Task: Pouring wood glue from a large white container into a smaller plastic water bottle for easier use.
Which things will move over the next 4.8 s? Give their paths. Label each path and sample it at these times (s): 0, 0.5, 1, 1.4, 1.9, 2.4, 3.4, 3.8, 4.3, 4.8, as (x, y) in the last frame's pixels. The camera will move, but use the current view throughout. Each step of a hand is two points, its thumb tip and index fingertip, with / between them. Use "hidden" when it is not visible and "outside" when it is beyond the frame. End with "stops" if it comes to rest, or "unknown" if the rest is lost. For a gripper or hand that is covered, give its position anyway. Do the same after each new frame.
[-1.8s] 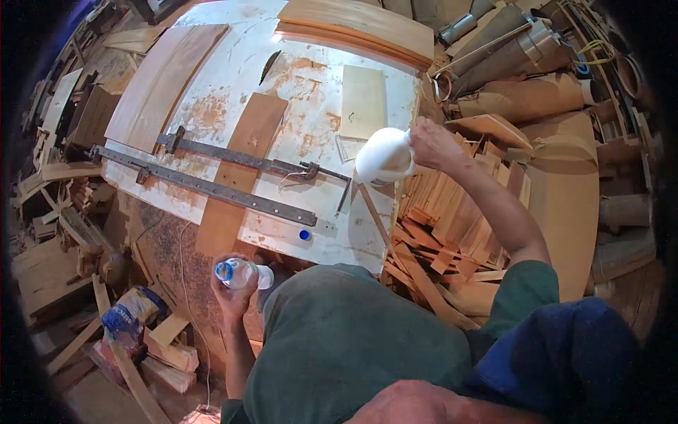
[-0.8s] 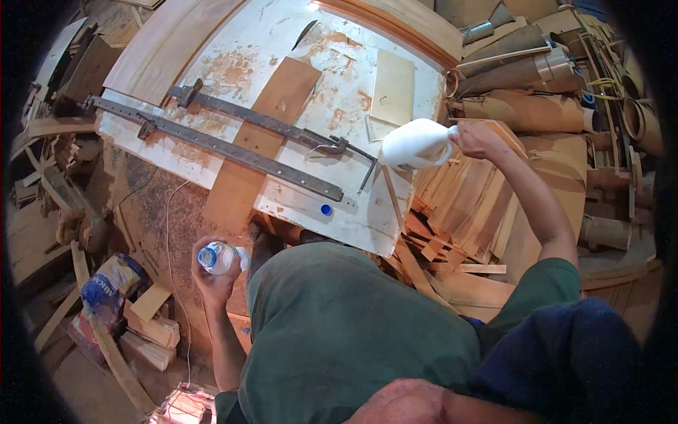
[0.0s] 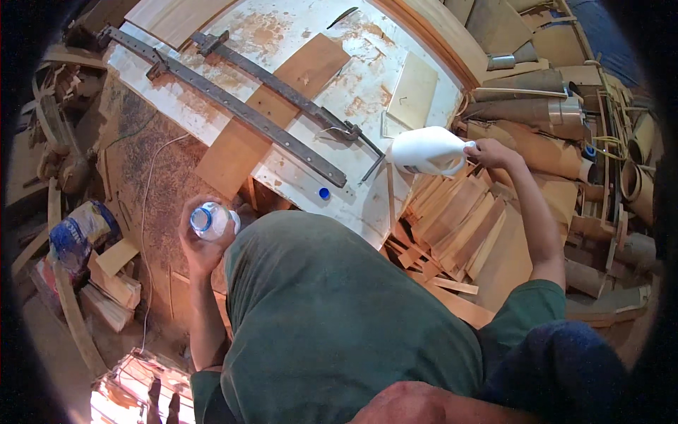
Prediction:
large white glue jug: (428, 152) (429, 151) (430, 151) (430, 152) (433, 152) (435, 152) (449, 225) (206, 269) (77, 306) (85, 298)
clear plastic water bottle: (213, 222) (212, 217) (205, 212) (213, 217) (211, 220) (222, 248) (175, 290) (129, 323) (185, 396) (177, 418)
left hand: (230, 222)/(212, 200) (229, 217)/(212, 196) (224, 213)/(206, 189) (231, 219)/(212, 196) (228, 222)/(210, 199) (241, 249)/(220, 228) (190, 286)/(169, 277) (136, 321)/(122, 315) (181, 387)/(178, 394) (177, 415)/(179, 422)
right hand: (467, 151)/(472, 150) (473, 158)/(474, 146) (466, 152)/(476, 148) (467, 137)/(471, 152) (462, 137)/(466, 148) (460, 149)/(446, 151) (502, 177)/(498, 195) (271, 181)/(297, 216) (66, 272)/(70, 263) (86, 287)/(85, 277)

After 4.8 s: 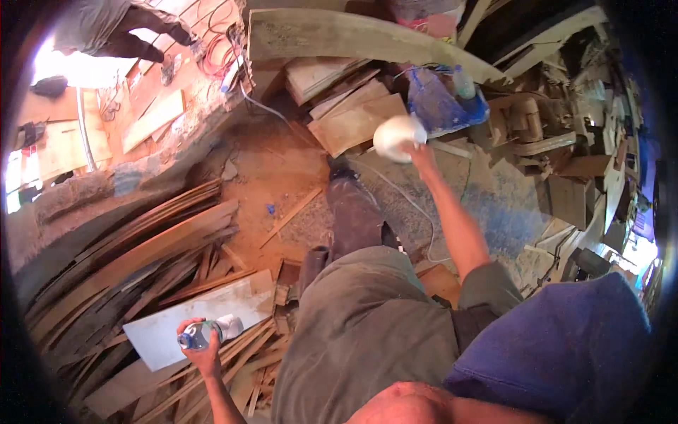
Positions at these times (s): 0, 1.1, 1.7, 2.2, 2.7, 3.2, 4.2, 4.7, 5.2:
large white glue jug: (398, 138) (382, 79) (382, 79) (382, 79) hidden hidden hidden hidden hidden
clear plastic water bottle: (209, 333) (169, 239) (216, 125) (433, 236) (468, 332) (467, 389) (444, 410) (450, 393) (448, 388)
blue bottle cap: (368, 395) (368, 395) (368, 395) (368, 395) (368, 395) (368, 395) (368, 395) (369, 392) (435, 409)
left hand: (213, 331)/(191, 319) (181, 244)/(158, 221) (222, 143)/(227, 112) (418, 247)/(445, 239) (459, 336)/(474, 331) (459, 391)/(466, 390) (434, 411)/(447, 407) (437, 394)/(447, 393) (442, 389)/(449, 388)
right hand: (404, 144)/(412, 138) (379, 119)/(384, 121) (355, 290)/(354, 295) (373, 312)/(379, 306) (427, 336)/(437, 333) (450, 369)/(455, 370) (377, 383)/(373, 382) (368, 385)/(367, 386) (432, 399)/(437, 395)

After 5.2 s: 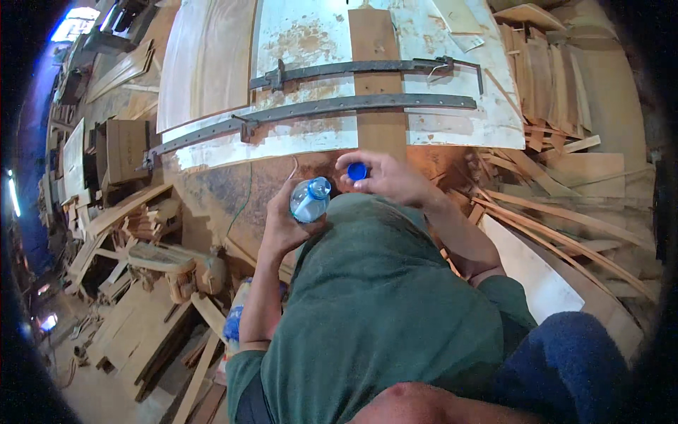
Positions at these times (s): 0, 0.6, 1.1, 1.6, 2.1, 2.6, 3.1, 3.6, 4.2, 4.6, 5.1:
clear plastic water bottle: (309, 200) (295, 202) (295, 201) (298, 206) (295, 204) (293, 200) (290, 185) (288, 214) (304, 246) (283, 258) (274, 294)
blue bottle cap: (357, 172) (294, 194) (287, 194) (303, 197) (310, 194) (301, 191) (313, 177) (284, 199) (298, 228) (274, 234) (260, 283)
left hand: (322, 215)/(309, 185) (306, 219)/(295, 185) (300, 216)/(295, 183) (302, 220)/(301, 190) (296, 222)/(302, 193) (293, 217)/(296, 189) (300, 199)/(299, 169) (314, 217)/(292, 201) (328, 240)/(298, 231) (310, 254)/(277, 232) (295, 305)/(277, 269)
right hand: (354, 185)/(341, 166) (318, 205)/(313, 181) (324, 198)/(302, 181) (317, 202)/(335, 189) (316, 207)/(342, 195) (309, 187)/(328, 183) (327, 148)/(338, 153) (410, 41)/(408, 37) (404, 30)/(409, 30) (380, 49)/(379, 52) (293, 254)/(261, 263)

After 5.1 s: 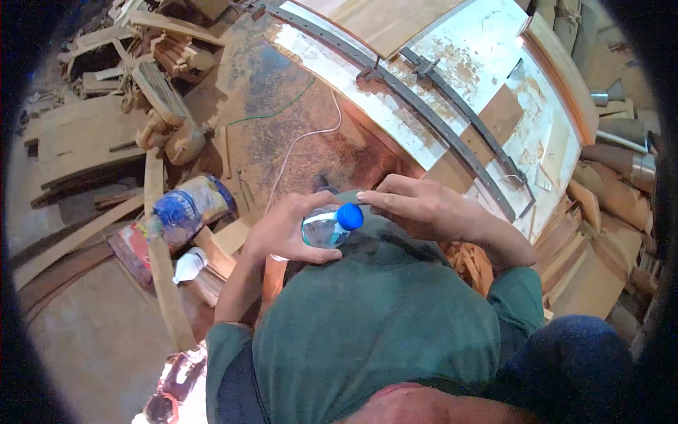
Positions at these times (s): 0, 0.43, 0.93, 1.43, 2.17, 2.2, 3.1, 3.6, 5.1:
clear plastic water bottle: (321, 230) (319, 233) (324, 236) (329, 239) (329, 246) (328, 245) (316, 230) (292, 194) (380, 147)
blue bottle cap: (350, 216) (348, 219) (351, 226) (355, 231) (347, 234) (346, 233) (354, 223) (355, 195) (423, 174)
small metal nail: (360, 201) (358, 217) (365, 222) (370, 227) hidden hidden hidden (363, 194) hidden
left hand: (338, 257)/(342, 211) (334, 259)/(337, 215) (340, 263)/(345, 220) (344, 266)/(349, 224) (349, 251)/(355, 224) (349, 251)/(354, 225) (351, 239)/(360, 213) (340, 207)/(350, 179) (415, 184)/(417, 166)
right hand: (388, 215)/(361, 199) (387, 226)/(364, 212) (396, 236)/(368, 222) (396, 237)/(374, 225) (386, 245)/(382, 233) (386, 246)/(383, 233) (377, 251)/(379, 237) (370, 195)/(371, 208) (426, 172)/(420, 178)

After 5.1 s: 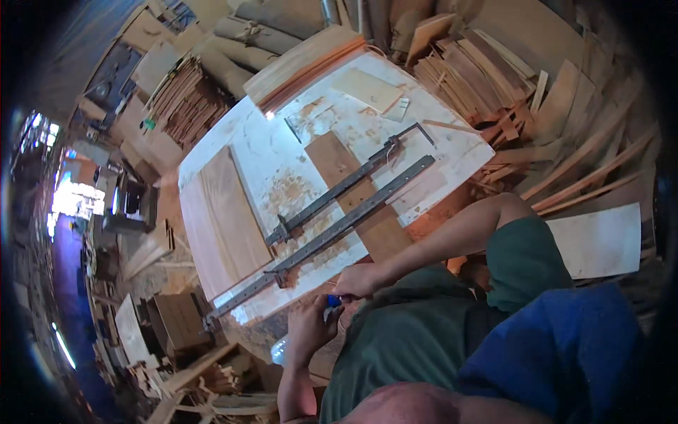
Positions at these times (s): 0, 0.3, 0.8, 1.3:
clear plastic water bottle: (301, 333) (332, 309) (340, 302) (342, 341)
blue bottle cap: (334, 301) (345, 286) (354, 269) (357, 299)
left hand: (338, 311)/(327, 304) (349, 292)/(348, 286) (360, 276)/(354, 268) (365, 303)/(352, 300)
right hand: (333, 298)/(342, 298) (360, 281)/(362, 276) (359, 259)/(368, 260) (353, 294)/(366, 291)

